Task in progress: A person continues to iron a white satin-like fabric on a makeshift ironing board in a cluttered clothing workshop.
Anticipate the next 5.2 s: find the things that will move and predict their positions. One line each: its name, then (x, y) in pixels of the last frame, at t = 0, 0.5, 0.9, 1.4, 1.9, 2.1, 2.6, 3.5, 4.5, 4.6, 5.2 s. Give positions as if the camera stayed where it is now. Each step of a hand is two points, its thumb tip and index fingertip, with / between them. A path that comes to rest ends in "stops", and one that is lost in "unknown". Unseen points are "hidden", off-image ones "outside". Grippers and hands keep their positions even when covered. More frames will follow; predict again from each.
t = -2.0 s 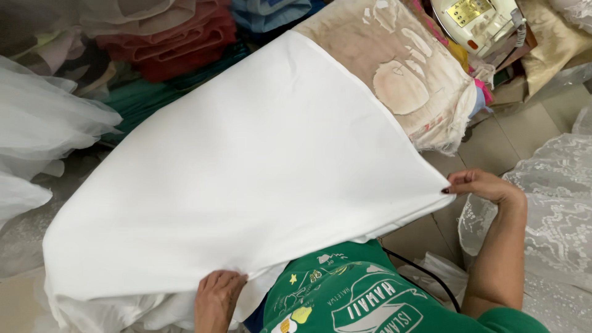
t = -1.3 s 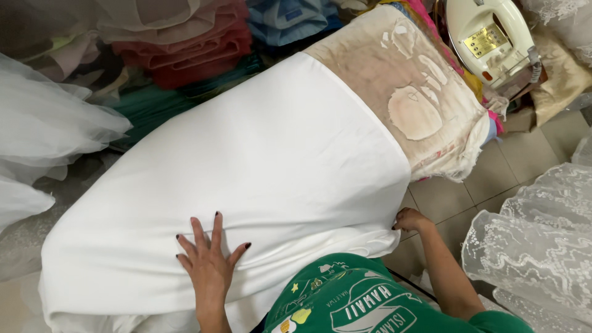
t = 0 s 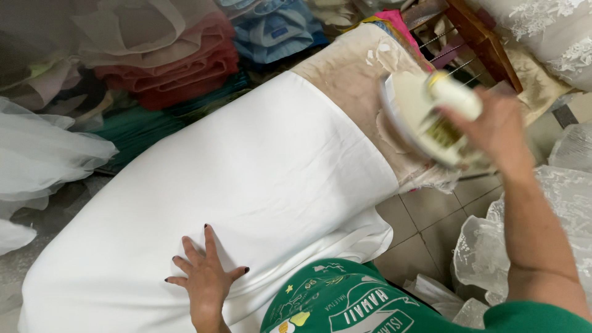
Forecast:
white satin fabric: (217, 199) (215, 198) (214, 203) (213, 203) (208, 208) (208, 209) (205, 210) (190, 238) (200, 215) (202, 213) (212, 215)
cream electric iron: (435, 120) (351, 139) (314, 85) (352, 177) (295, 111) (311, 155) (296, 163) (229, 189) (313, 213) (311, 202) (261, 149)
left hand: (246, 274)/(205, 233) (248, 273)/(206, 232) (247, 269)/(203, 230) (248, 271)/(205, 235) (229, 268)/(190, 243) (215, 276)/(173, 255) (220, 278)/(185, 259) (202, 303)/(171, 290) (205, 294)/(175, 275) (209, 289)/(181, 269) (208, 295)/(181, 276)
right hand: (447, 113)/(465, 104) (339, 127)/(361, 124) (296, 69)/(322, 70) (342, 177)/(370, 168) (280, 117)/(301, 108) (302, 174)/(314, 148) (285, 178)/(303, 152) (207, 219)/(214, 189) (299, 248)/(312, 217) (297, 228)/(314, 201) (240, 167)/(256, 148)

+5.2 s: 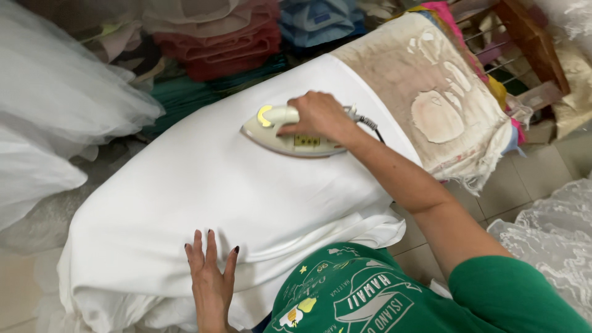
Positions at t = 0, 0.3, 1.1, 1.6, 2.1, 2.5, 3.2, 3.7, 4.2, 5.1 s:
white satin fabric: (245, 185) (245, 172) (260, 169) (261, 167) (262, 164) (264, 162) (269, 164) (261, 166) (265, 169) (241, 182)
cream electric iron: (296, 130) (316, 176) (390, 127) (403, 70) (448, 72) (445, 67) (440, 64) (424, 92) (354, 125) (329, 158)
left hand: (235, 258)/(212, 237) (241, 250)/(221, 227) (257, 234)/(242, 213) (288, 224)/(273, 195) (364, 175)/(367, 152) (393, 152)/(407, 141) (420, 203)/(425, 203) (402, 238)/(405, 243) (349, 240)/(360, 236) (289, 256)/(298, 245)
right hand: (279, 139)/(295, 124) (301, 193)/(317, 172) (373, 122)/(399, 123) (387, 59)/(408, 60) (438, 55)/(466, 65) (431, 52)/(460, 62) (426, 50)/(453, 52) (408, 91)/(435, 83) (337, 129)/(354, 116) (315, 170)/(335, 150)

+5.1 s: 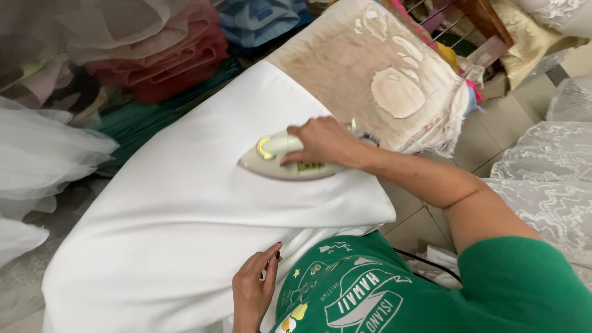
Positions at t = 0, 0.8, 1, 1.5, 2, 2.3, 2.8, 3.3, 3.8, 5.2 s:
white satin fabric: (213, 199) (213, 212) (208, 211) (221, 198) (221, 198) (221, 198) (221, 198) (221, 198) (221, 198) (216, 204)
cream electric iron: (294, 155) (186, 173) (208, 174) (333, 116) (321, 103) (295, 71) (343, 159) (252, 96) (243, 169) (454, 9)
left hand: (275, 264)/(282, 250) (266, 269)/(270, 254) (258, 271)/(261, 257) (229, 275)/(235, 260) (220, 257)/(226, 244) (233, 262)/(241, 248) (220, 268)/(224, 255) (217, 287)/(219, 272) (215, 283)/(216, 268) (228, 270)/(206, 252)
right hand: (282, 171)/(299, 146) (161, 190)/(174, 165) (184, 193)/(202, 170) (321, 108)/(347, 106) (306, 99)/(329, 93) (276, 63)/(298, 56) (332, 164)/(356, 147) (236, 103)/(248, 85) (226, 189)/(239, 164) outside

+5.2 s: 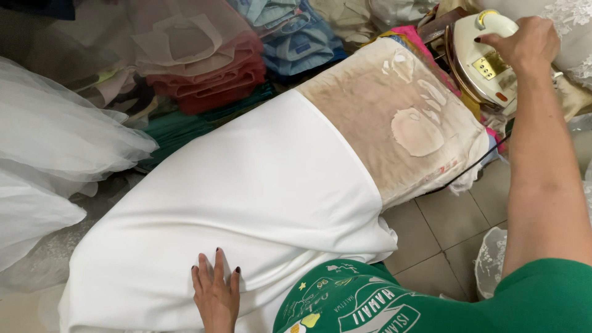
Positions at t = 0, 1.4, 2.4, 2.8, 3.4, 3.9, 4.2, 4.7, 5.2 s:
white satin fabric: (236, 213) (241, 209) (242, 196) (244, 200) (242, 201) (240, 202) stops
cream electric iron: (486, 63) (481, 66) (481, 66) (481, 66) (481, 66) (480, 62) (491, 82) (374, 172) (333, 94)
left hand: (236, 277)/(219, 256) (238, 279)/(221, 257) (209, 244)/(190, 228) (208, 248)/(190, 232) (221, 264)/(200, 246) (295, 278)/(294, 257) (186, 261)/(191, 251) (198, 247)/(200, 240) (190, 247)/(192, 239)
right hand: (469, 36)/(515, 49) (343, 159)/(354, 156) (287, 58)/(291, 53) (340, 134)/(344, 117) (440, 73)/(493, 56) (473, 48)/(506, 60) (501, 80)/(512, 69) (371, 164)/(396, 163) (323, 77)/(345, 73)

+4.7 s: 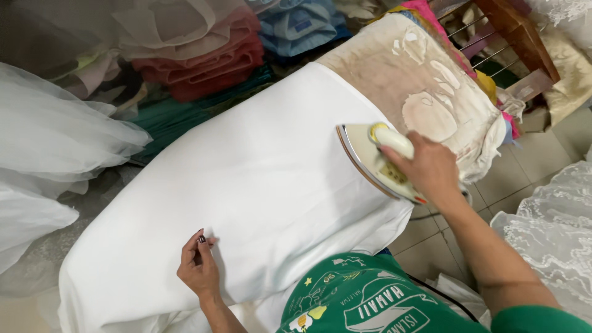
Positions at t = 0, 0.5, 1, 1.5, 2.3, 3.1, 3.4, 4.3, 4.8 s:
cream electric iron: (384, 162) (339, 77) (371, 173) (299, 86) (298, 129) (324, 217) (289, 144) (243, 238) (381, 165)
left hand: (201, 246)/(202, 238) (193, 246)/(194, 237) (198, 247)/(199, 237) (192, 245)/(193, 235) (193, 246)/(194, 238) (170, 260)/(171, 251) (169, 258)/(169, 250) outside (221, 255)/(213, 240)
right hand: (383, 155)/(408, 152) (328, 59)/(352, 54) (368, 170)/(390, 161) (281, 77)/(306, 68) (283, 132)/(311, 116) (320, 248)/(331, 220) (276, 155)/(294, 128) (222, 276)/(240, 244) (376, 160)/(405, 158)

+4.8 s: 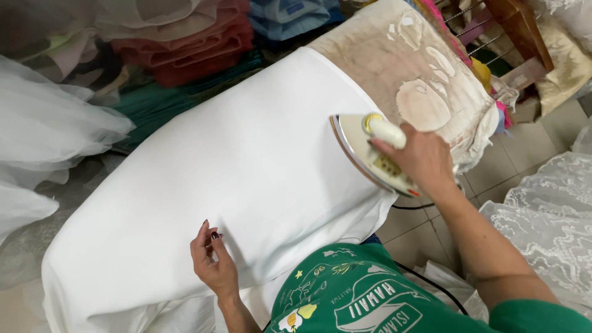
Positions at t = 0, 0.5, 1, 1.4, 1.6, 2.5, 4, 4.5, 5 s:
cream electric iron: (377, 154) (361, 76) (372, 165) (308, 75) (283, 74) (347, 82) (493, 31) (488, 25) (492, 26)
left hand: (214, 244)/(206, 229) (204, 258)/(198, 243) (209, 253)/(204, 239) (204, 256)/(200, 243) (199, 265)/(195, 252) (184, 282)/(182, 268) (218, 251)/(203, 236) (216, 247)/(201, 234) (184, 280)/(168, 268)
right hand: (373, 148)/(402, 146) (345, 58)/(377, 58) (366, 163)/(396, 156) (289, 65)/(318, 62) (257, 66)/(290, 60) (334, 64)/(360, 61) outside/(529, 15) outside/(517, 15) (376, 88)/(390, 85)

